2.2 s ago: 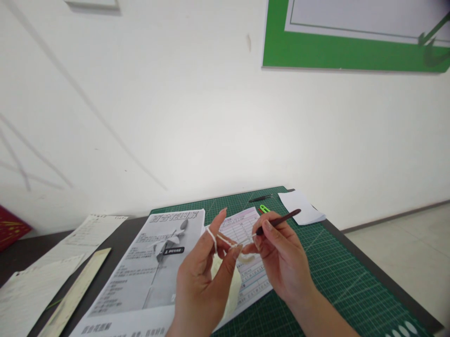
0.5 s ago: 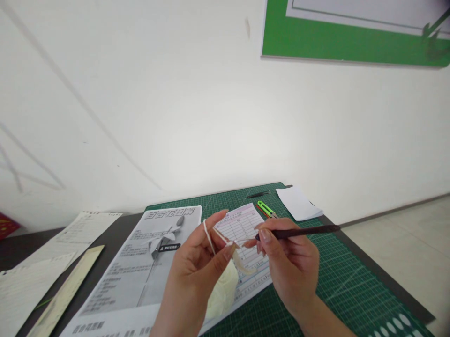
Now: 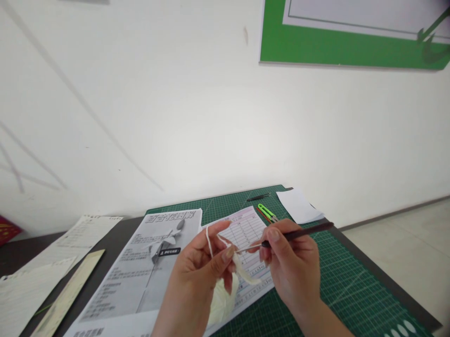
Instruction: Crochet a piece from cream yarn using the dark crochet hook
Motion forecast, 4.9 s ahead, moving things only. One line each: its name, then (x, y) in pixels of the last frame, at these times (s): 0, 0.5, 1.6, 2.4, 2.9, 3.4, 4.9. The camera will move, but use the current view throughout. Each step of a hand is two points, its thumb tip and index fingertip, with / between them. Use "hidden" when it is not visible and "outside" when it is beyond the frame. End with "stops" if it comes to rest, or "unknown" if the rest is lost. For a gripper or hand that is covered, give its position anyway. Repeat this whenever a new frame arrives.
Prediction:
dark crochet hook: (285, 237) (289, 249) (287, 258) (283, 255) (279, 250) (271, 248) (288, 244)
cream yarn crochet piece: (236, 259) (230, 256) (228, 263) (229, 267) (231, 262) (233, 265) (230, 263)
left hand: (235, 243)/(231, 225) (227, 238)/(228, 241) (226, 242)/(227, 242) (233, 248)/(230, 247) (227, 245)/(232, 235) (237, 250)/(235, 245) (230, 244)/(221, 217)
right hand: (267, 230)/(267, 241) (259, 243)/(257, 245) (259, 256)/(255, 256) (257, 253)/(253, 254) (259, 251)/(258, 246) (251, 249)/(251, 243) (271, 241)/(268, 240)

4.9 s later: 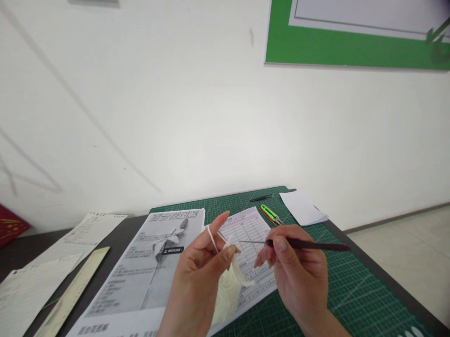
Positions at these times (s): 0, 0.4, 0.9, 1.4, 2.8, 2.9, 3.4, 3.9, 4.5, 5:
dark crochet hook: (294, 244) (298, 255) (295, 257) (298, 257) (288, 266) (279, 262) (284, 267) (286, 261) (272, 256) (259, 253)
cream yarn crochet piece: (235, 262) (235, 266) (236, 266) (236, 266) (241, 270) (238, 271) (243, 271) (245, 278) (240, 272) (237, 249)
left hand: (236, 243)/(226, 216) (236, 249)/(232, 217) (237, 250)/(231, 216) (236, 249)/(231, 215) (241, 254)/(215, 208) (236, 250)/(203, 207) (245, 256)/(226, 211) (247, 258)/(226, 212) (240, 252)/(203, 208) (239, 246)/(200, 209)
right hand: (277, 241)/(274, 240) (272, 251)/(270, 245) (268, 251)/(265, 248) (272, 251)/(268, 246) (256, 260)/(252, 256) (254, 261)/(249, 255) (260, 258)/(252, 253) (263, 255)/(257, 250) (257, 258)/(251, 253) (238, 255)/(236, 244)

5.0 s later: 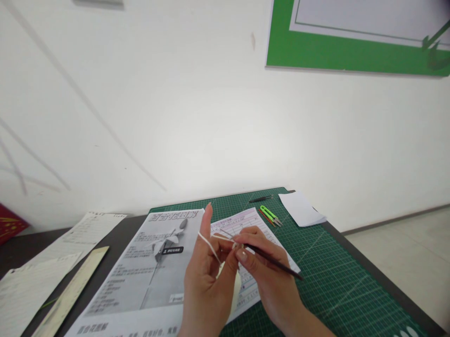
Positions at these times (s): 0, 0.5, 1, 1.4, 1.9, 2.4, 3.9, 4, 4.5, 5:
dark crochet hook: (260, 253) (260, 255) (270, 254) (278, 257) (280, 257) (277, 262) (272, 261) stops
cream yarn crochet piece: (238, 249) (236, 244) (243, 247) (250, 245) (251, 249) (248, 262) (246, 260) (244, 260) (239, 265) (245, 268)
left hand: (240, 245)/(201, 209) (236, 246)/(208, 208) (236, 247)/(214, 209) (228, 241)/(199, 205) (187, 231)/(196, 226) (169, 232)/(167, 222) (240, 262)/(239, 214) (244, 259)/(238, 211) (240, 256)/(234, 209) (242, 275)/(234, 211)
right hand: (239, 255)/(237, 244) (240, 249)/(232, 235) (245, 243)/(239, 238) (254, 250)/(247, 244) (260, 252)/(250, 247) (256, 262)/(246, 259) (260, 263)/(249, 263) (255, 264)/(245, 264) (249, 265)/(238, 264) (257, 261)/(247, 260)

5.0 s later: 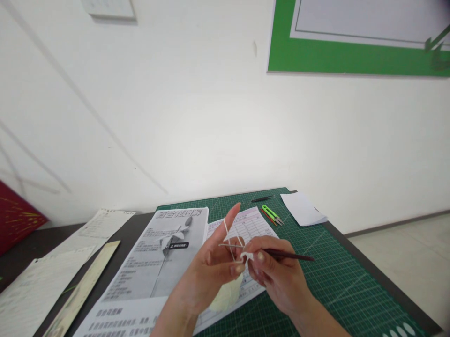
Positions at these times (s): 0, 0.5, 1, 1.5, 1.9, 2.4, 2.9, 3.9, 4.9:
dark crochet hook: (267, 252) (267, 256) (266, 256) (260, 253) (257, 269) (226, 276) (226, 265) (263, 253) (273, 264)
cream yarn crochet piece: (246, 257) (245, 262) (245, 262) (242, 260) (230, 259) (233, 241) (223, 231) (214, 230) (210, 252)
left hand: (243, 264)/(236, 208) (243, 258)/(239, 212) (243, 259)/(243, 216) (240, 261)/(234, 212) (225, 256)/(225, 206) (231, 240)/(223, 202) (223, 232)/(208, 198) (210, 229)/(190, 193) (209, 246)/(211, 200)
right hand: (257, 252)/(247, 251) (251, 260)/(241, 260) (250, 261)/(242, 257) (248, 257)/(240, 238) (240, 265)/(236, 227) (232, 247)/(232, 231) (226, 258)/(228, 229) (262, 261)/(249, 258) (254, 265)/(252, 263)

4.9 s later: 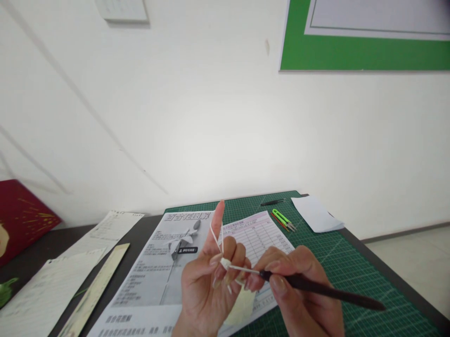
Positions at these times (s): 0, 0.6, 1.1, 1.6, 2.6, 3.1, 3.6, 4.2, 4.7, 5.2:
dark crochet hook: (302, 283) (306, 284) (303, 282) (300, 279) (271, 249) (274, 248) (297, 248) (306, 258) (292, 252) (289, 254)
cream yarn crochet piece: (226, 263) (227, 264) (229, 266) (232, 269) (242, 261) (243, 262) (240, 259) (243, 260) (229, 261) (229, 264)
left hand: (225, 256)/(224, 205) (224, 258)/(225, 205) (228, 260)/(229, 209) (230, 262)/(229, 206) (237, 259)/(216, 200) (236, 257)/(219, 202) (232, 254)/(218, 203) (234, 253)/(221, 205) (229, 258)/(231, 208) (229, 260)/(234, 209)
right hand: (279, 282)/(278, 280) (284, 281)/(282, 281) (279, 278)/(279, 278) (274, 278)/(272, 277) (274, 241)/(263, 243) (278, 235)/(267, 243) (303, 240)/(287, 248) (299, 248)/(285, 265) (300, 245)/(283, 250) (295, 245)/(279, 249)

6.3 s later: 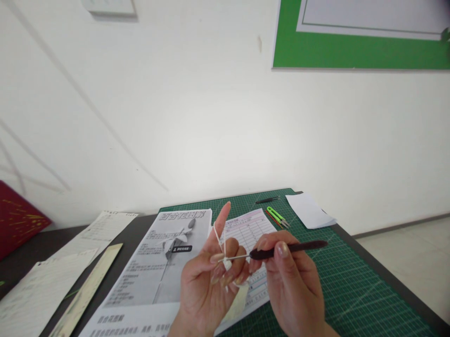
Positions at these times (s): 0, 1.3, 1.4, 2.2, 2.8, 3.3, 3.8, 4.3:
dark crochet hook: (274, 252) (285, 259) (285, 258) (278, 253) (277, 254) (272, 253) (265, 255) (268, 250)
cream yarn crochet piece: (227, 264) (224, 266) (225, 266) (219, 265) (220, 266) (226, 270) (226, 273) (218, 269)
left hand: (225, 256)/(230, 207) (221, 257)/(227, 206) (222, 258)/(228, 207) (217, 257)/(226, 210) (220, 256)/(228, 209) (223, 260)/(232, 211) (223, 261)/(239, 214) (220, 260)/(237, 214)
right hand: (281, 244)/(266, 252) (291, 255)/(272, 267) (292, 251)/(274, 266) (285, 245)/(270, 254) (283, 245)/(267, 255) (274, 250)/(257, 255) (274, 243)/(261, 254) (280, 238)/(266, 250)

